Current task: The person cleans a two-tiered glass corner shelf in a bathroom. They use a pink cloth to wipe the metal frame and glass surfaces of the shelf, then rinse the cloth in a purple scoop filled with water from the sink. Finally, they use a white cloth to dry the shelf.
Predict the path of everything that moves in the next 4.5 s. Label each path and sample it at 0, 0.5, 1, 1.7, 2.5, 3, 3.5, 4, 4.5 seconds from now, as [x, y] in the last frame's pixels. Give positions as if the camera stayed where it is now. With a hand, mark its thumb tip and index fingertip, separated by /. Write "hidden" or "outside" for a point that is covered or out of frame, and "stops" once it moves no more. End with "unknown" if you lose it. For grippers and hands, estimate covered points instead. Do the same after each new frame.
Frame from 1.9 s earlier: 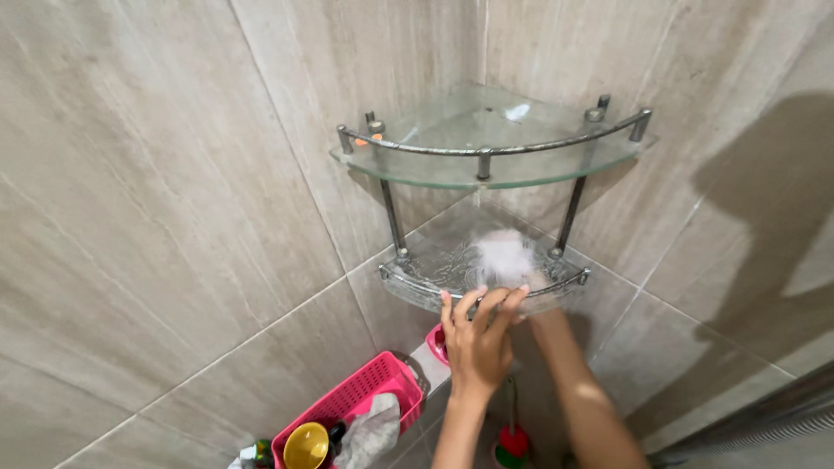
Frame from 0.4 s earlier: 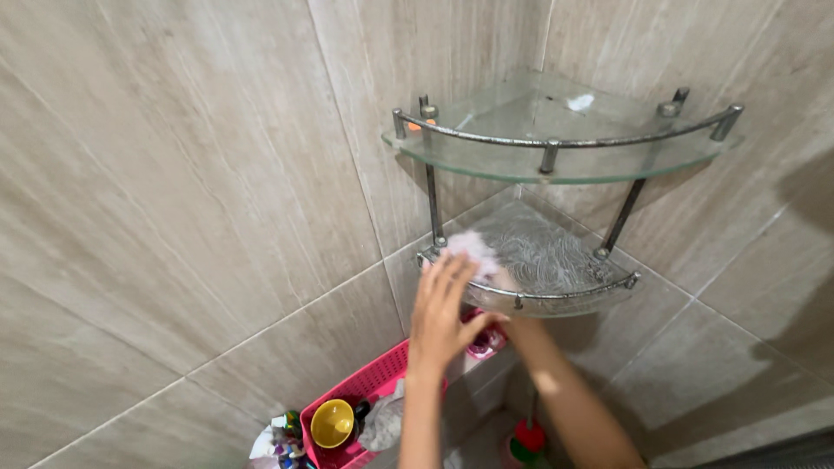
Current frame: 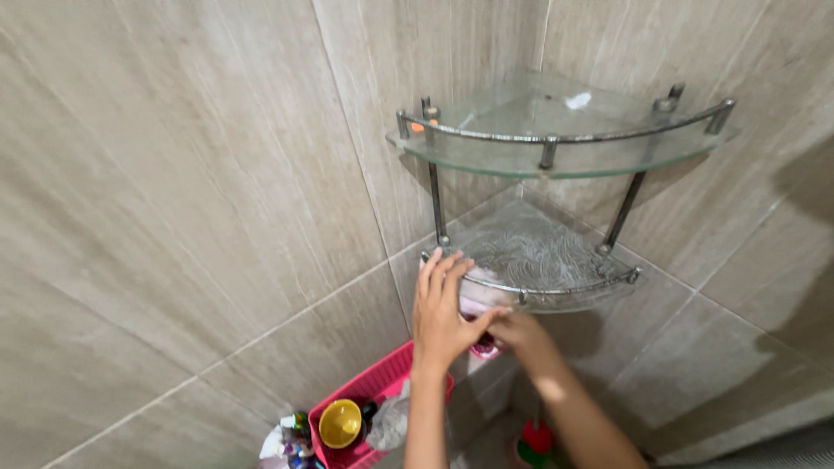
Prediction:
pink cloth: [482, 292] [526, 260] [534, 281] [611, 356] [686, 118] [571, 112] [751, 102] [731, 157] [621, 195]
left hand: [504, 310]/[467, 262] [509, 311]/[464, 268] [512, 316]/[468, 272] [511, 323]/[467, 280] stops
right hand: [486, 319]/[483, 321] [538, 270]/[527, 257] [557, 279]/[536, 264] [642, 362]/[624, 332] [702, 95]/[703, 104] [557, 119]/[574, 148] [790, 89]/[761, 87] [708, 175]/[726, 150] [615, 189]/[630, 173]

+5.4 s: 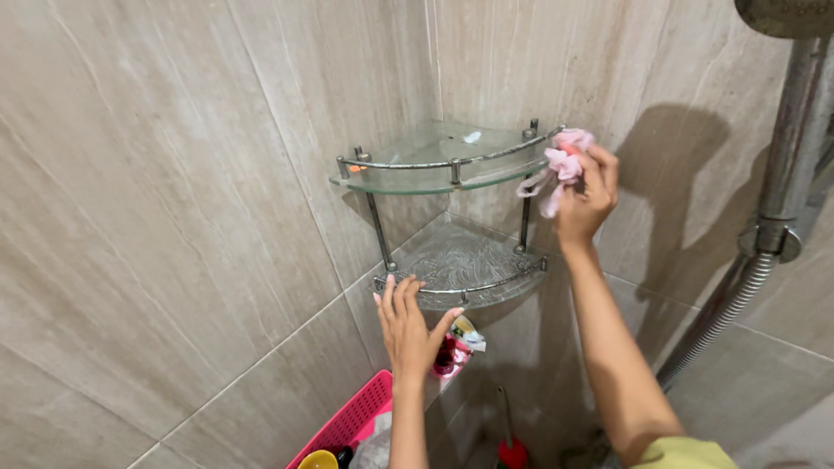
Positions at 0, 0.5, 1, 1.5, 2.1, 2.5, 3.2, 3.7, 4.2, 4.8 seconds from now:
pink cloth: [564, 159] [557, 171] [443, 201] [327, 209] [376, 205] [346, 157] [451, 169] [346, 178] [417, 200] [342, 195]
right hand: [565, 168]/[568, 144] [549, 177]/[560, 166] [444, 212]/[437, 189] [327, 206]/[324, 197] [378, 211]/[373, 198] [345, 169]/[344, 152] [451, 174]/[434, 158] [365, 176]/[356, 163] [425, 208]/[405, 187] [365, 202]/[353, 179]

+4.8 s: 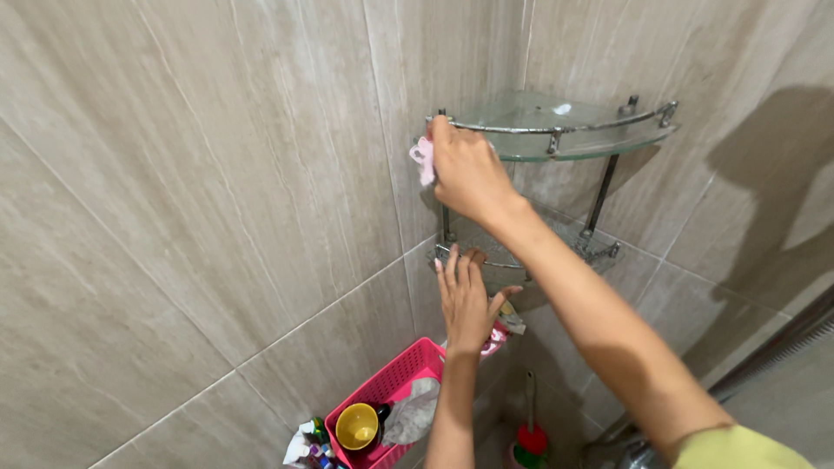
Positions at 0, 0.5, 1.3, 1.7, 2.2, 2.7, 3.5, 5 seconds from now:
pink cloth: [424, 155] [447, 169] [450, 161] [499, 174] [492, 188] [492, 147] [490, 131] [629, 169]
left hand: [519, 290]/[481, 257] [515, 291]/[479, 256] [515, 292]/[478, 257] [514, 291]/[477, 256] [470, 228]/[451, 190] [473, 167]/[479, 143] [508, 171]/[498, 145] [565, 196]/[559, 154]
right hand: [445, 165]/[438, 140] [458, 168]/[452, 137] [468, 166]/[465, 146] [509, 199]/[498, 155] [515, 187]/[502, 171] [553, 132]/[505, 113] [561, 131]/[529, 115] [671, 160]/[653, 145]

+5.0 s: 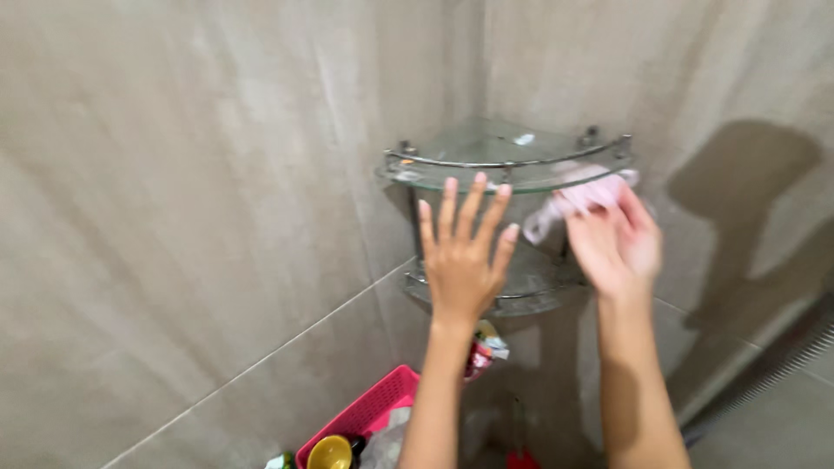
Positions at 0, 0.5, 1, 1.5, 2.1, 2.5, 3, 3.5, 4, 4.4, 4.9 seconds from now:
pink cloth: [584, 193] [521, 245] [513, 191] [473, 152] [465, 145] [462, 134] [476, 131] [510, 166] [559, 159] [617, 184] [545, 152]
left hand: [511, 223]/[503, 182] [474, 218]/[457, 183] [464, 216]/[456, 179] [455, 196]/[456, 176] [458, 185]/[454, 178] [459, 187]/[454, 183] [456, 185]/[450, 182] [455, 186]/[450, 184] [456, 190]/[449, 187] [458, 185]/[448, 179] [466, 191]/[456, 182]
right hand: [624, 184]/[606, 169] [547, 234]/[525, 217] [511, 189]/[500, 184] [489, 179]/[481, 173] [475, 147]/[461, 140] [459, 140]/[445, 126] [475, 138]/[461, 126] [537, 155]/[516, 148] [573, 172]/[566, 163] [630, 190]/[634, 163] [548, 148]/[540, 142]

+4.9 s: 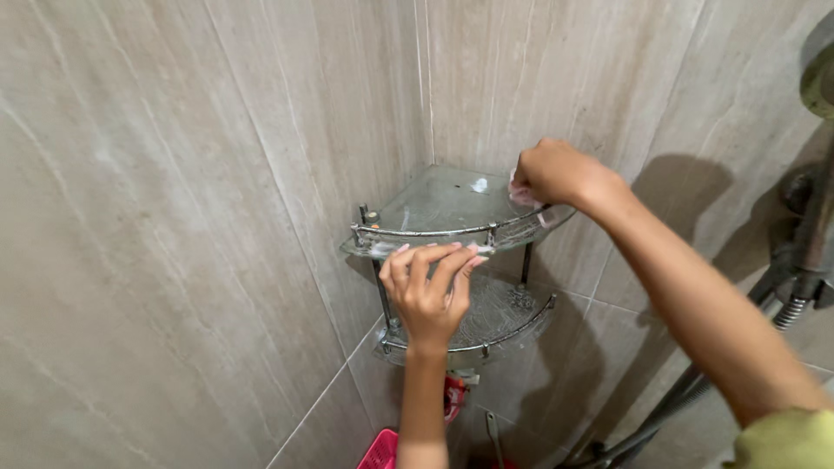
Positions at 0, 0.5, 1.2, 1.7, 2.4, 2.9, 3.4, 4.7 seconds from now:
pink cloth: [524, 194] [501, 196] [458, 180] [447, 197] [522, 193] [499, 198] [462, 193] [392, 208]
right hand: [527, 191]/[516, 185] [496, 189]/[506, 181] [453, 174]/[459, 174] [442, 191]/[439, 188] [511, 184]/[521, 184] [495, 186]/[490, 188] [484, 192]/[465, 187] [402, 208]/[381, 208]

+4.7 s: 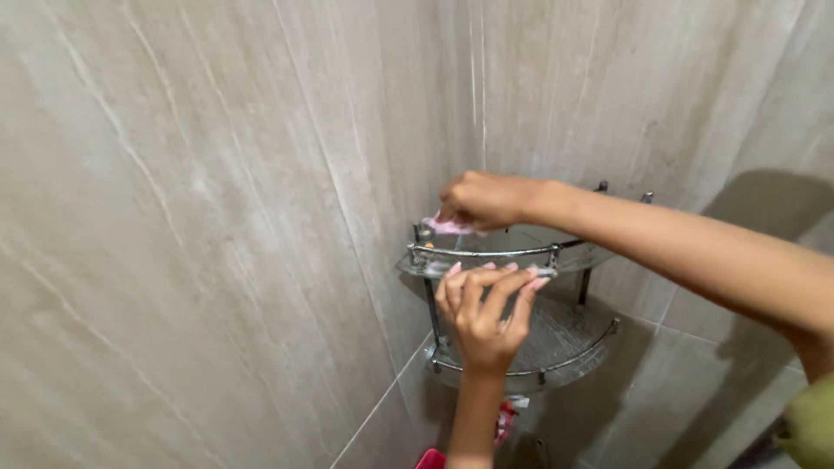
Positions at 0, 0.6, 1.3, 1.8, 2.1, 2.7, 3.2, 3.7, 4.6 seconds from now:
pink cloth: [450, 225] [456, 242] [461, 239] [547, 210] [532, 234] [556, 225] outside outside outside
left hand: [539, 283]/[531, 275] [542, 283]/[532, 276] [539, 282]/[531, 274] [538, 280]/[529, 272] [538, 281]/[530, 273] [497, 377]/[499, 357] outside outside outside
right hand: [460, 226]/[439, 226] [479, 243]/[446, 247] [478, 237]/[468, 238] [565, 205]/[543, 211] [547, 232]/[522, 229] [573, 221]/[543, 197] outside outside outside

